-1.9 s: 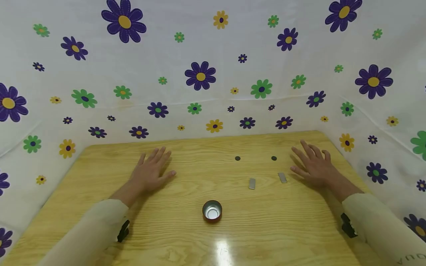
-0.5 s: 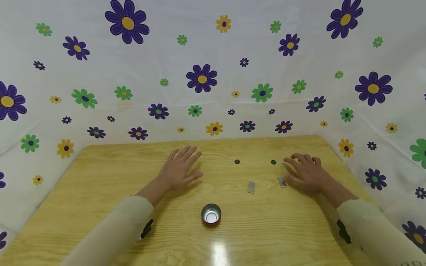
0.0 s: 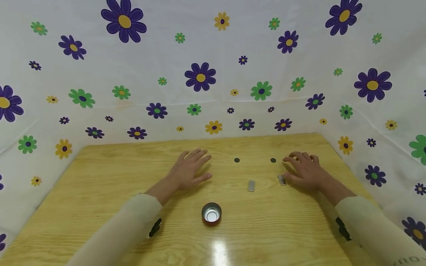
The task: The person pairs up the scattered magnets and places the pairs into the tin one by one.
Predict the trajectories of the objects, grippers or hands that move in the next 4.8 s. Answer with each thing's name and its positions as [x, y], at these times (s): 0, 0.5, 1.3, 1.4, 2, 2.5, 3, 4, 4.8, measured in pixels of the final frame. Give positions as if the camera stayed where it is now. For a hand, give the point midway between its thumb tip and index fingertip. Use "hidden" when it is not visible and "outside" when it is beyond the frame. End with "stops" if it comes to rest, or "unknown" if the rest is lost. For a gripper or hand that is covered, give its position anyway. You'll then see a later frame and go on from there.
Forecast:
rectangular silver magnet: [252, 186] [252, 186] [252, 186] [252, 186] [252, 186] [252, 186] [247, 183] [234, 179] [231, 178]
rectangular silver magnet: [282, 180] [282, 180] [281, 177] [282, 178] [280, 177] [280, 176] [280, 175] [271, 172] [262, 172]
left hand: [205, 163] [214, 169] [223, 175] [226, 176] [234, 179] [243, 181] [239, 180] [225, 176] [223, 176]
right hand: [273, 165] [271, 167] [271, 175] [271, 175] [269, 175] [268, 174] [268, 174] [259, 171] [251, 171]

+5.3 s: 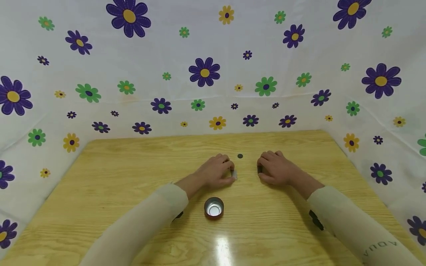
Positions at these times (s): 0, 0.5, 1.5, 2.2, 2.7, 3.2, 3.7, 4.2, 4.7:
small round red metal tin: [214, 208] [214, 208] [214, 208] [214, 208] [214, 208] [214, 208] [214, 210] [217, 194] [222, 189]
rectangular silver magnet: [260, 168] [256, 171] [249, 171] [241, 173] [240, 173] [238, 173] [238, 174] hidden hidden
left hand: [227, 172] [226, 172] [226, 171] [226, 171] [226, 171] [214, 179] [208, 203] [210, 189] [216, 185]
right hand: [249, 168] [246, 169] [239, 169] [234, 170] [232, 173] [228, 171] [228, 172] [229, 172] [230, 170]

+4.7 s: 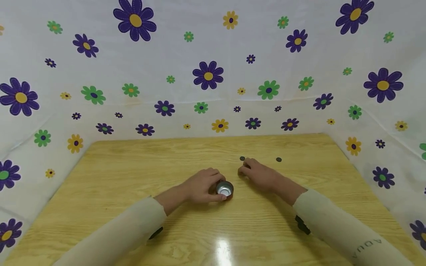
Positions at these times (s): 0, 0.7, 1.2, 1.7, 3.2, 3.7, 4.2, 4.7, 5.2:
small round red metal tin: [224, 191] [226, 187] [228, 183] stops
left hand: [218, 187] [221, 183] [222, 180] stops
right hand: [233, 172] [237, 170] [233, 170] [234, 170] [221, 177] [221, 178] [224, 181] stops

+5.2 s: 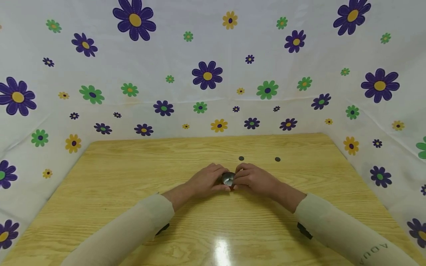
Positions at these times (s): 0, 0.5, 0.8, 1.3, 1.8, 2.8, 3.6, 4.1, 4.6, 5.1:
small round red metal tin: [228, 180] [228, 180] [229, 180] [235, 181] stops
small round black magnet: [241, 158] [241, 158] [241, 158] [241, 158] [241, 158] [241, 158] [228, 163] [223, 165] [218, 167] [213, 169]
small round black magnet: [278, 159] [278, 159] [278, 159] [278, 159] [278, 159] [278, 159] [273, 162] [271, 164] [269, 165] [267, 167]
left hand: [223, 178] [222, 178] [224, 178] [228, 179] [228, 166] [229, 159] [222, 163] [216, 166] [215, 165] [209, 167]
right hand: [226, 183] [225, 184] [226, 183] [237, 176] [253, 170] [268, 158] [263, 162] [260, 162] stops

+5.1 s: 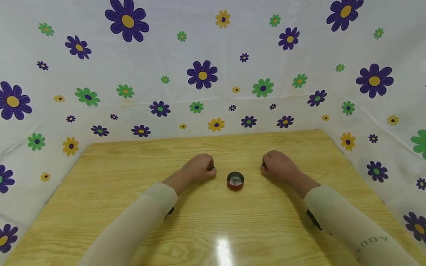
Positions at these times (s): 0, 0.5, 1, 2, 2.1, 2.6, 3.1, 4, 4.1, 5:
small round black magnet: [210, 168] [214, 167] [218, 166] [229, 167] hidden hidden hidden hidden hidden hidden
small round black magnet: [264, 165] [258, 163] [239, 166] [233, 167] hidden hidden hidden hidden hidden hidden
left hand: [207, 166] [210, 167] [215, 167] [222, 165] [220, 166] [225, 177] stops
right hand: [257, 163] [248, 163] [231, 166] [226, 166] [225, 166] [233, 166] [235, 166] [235, 166] [236, 167] [229, 167]

